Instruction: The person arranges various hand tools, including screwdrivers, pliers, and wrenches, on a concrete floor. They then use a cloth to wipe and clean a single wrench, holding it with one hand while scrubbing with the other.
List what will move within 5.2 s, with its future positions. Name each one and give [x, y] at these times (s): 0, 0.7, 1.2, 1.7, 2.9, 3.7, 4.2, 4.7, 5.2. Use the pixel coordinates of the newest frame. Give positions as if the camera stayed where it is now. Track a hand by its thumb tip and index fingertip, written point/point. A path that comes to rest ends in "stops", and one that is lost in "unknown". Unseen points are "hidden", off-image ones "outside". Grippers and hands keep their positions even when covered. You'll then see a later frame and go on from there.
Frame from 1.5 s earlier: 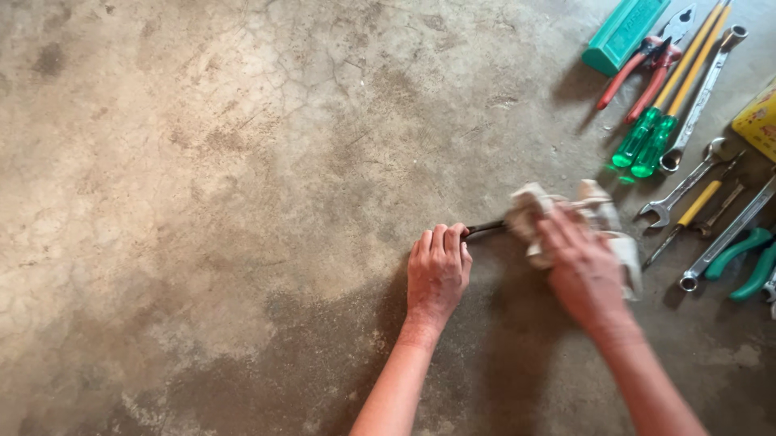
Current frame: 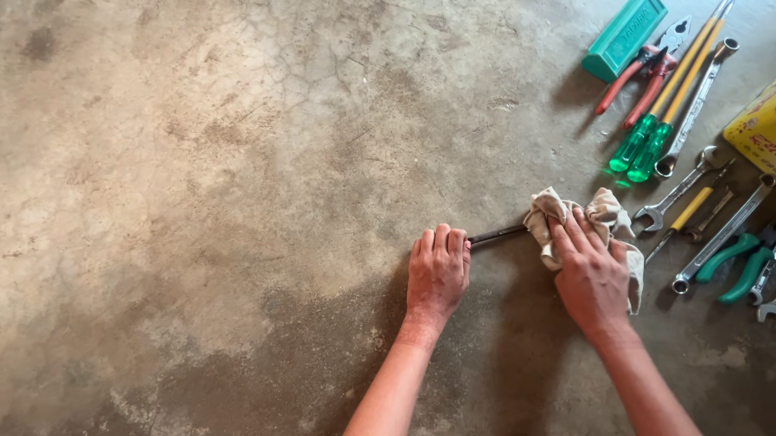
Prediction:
off-white cleaning cloth: [586, 236] [572, 232] [544, 231] [508, 243] [564, 240] [528, 249] [599, 231] [539, 241] [517, 240]
dark slim wrench: [521, 228] [516, 222] [517, 222] [513, 220] [509, 228] [505, 218] stops
left hand: [468, 241]/[457, 238] [498, 316]/[459, 230] [483, 264]/[462, 226] [457, 252]/[457, 234] [453, 254]/[453, 236] [456, 255]/[448, 214] [464, 259]/[455, 215] [466, 258]/[457, 214] [465, 254]/[451, 211]
right hand: [572, 257]/[556, 222] [554, 255]/[542, 215] [534, 262]/[520, 226] [488, 268]/[478, 237] [547, 255]/[534, 227] [507, 277]/[490, 243] [574, 255]/[570, 220] [521, 266]/[506, 226] [494, 264]/[482, 228]

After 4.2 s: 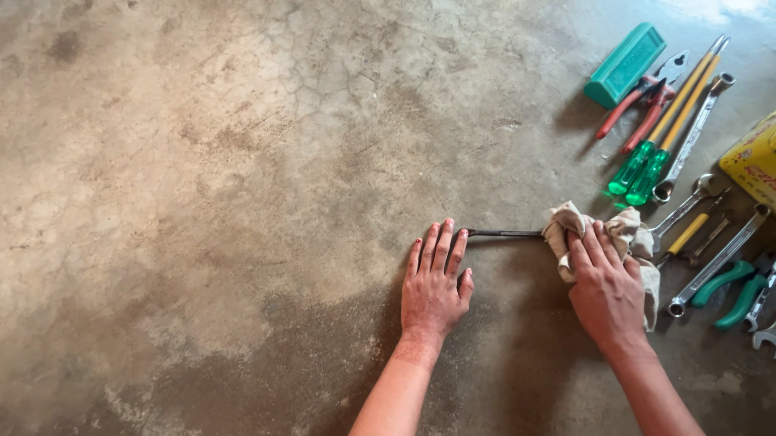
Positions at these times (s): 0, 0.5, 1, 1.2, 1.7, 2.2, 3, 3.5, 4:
off-white cleaning cloth: [601, 248] [542, 256] [521, 254] [559, 256] [530, 261] [583, 256] [560, 254] [602, 251] [537, 253]
right hand: [577, 271]/[573, 236] [524, 280]/[510, 240] [497, 277]/[487, 241] [543, 274]/[534, 240] [512, 278]/[503, 243] [560, 278]/[555, 241] [546, 282]/[536, 243] [586, 278]/[576, 237] [529, 281]/[519, 243]

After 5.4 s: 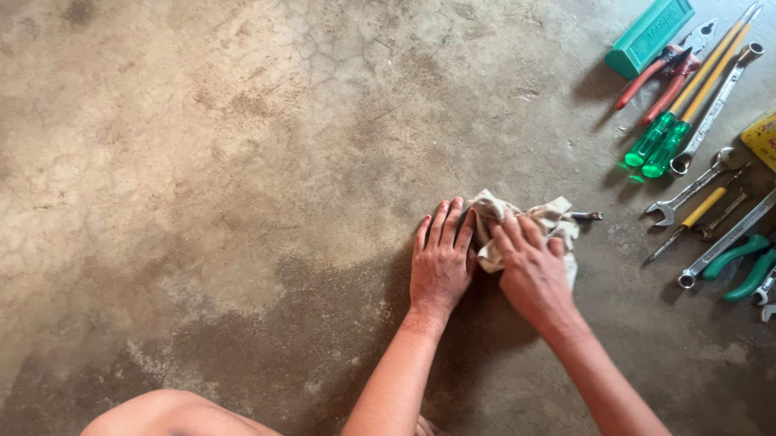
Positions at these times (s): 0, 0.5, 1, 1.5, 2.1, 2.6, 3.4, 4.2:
off-white cleaning cloth: [525, 234] [569, 232] [602, 219] [547, 232] [519, 238] [585, 231] [559, 242] [548, 254]
right hand: [520, 261]/[499, 220] [554, 262]/[543, 218] [593, 251]/[576, 206] [539, 262]/[518, 217] [507, 268]/[490, 230] [567, 256]/[559, 217] [545, 265]/[533, 225] [532, 276]/[523, 237]

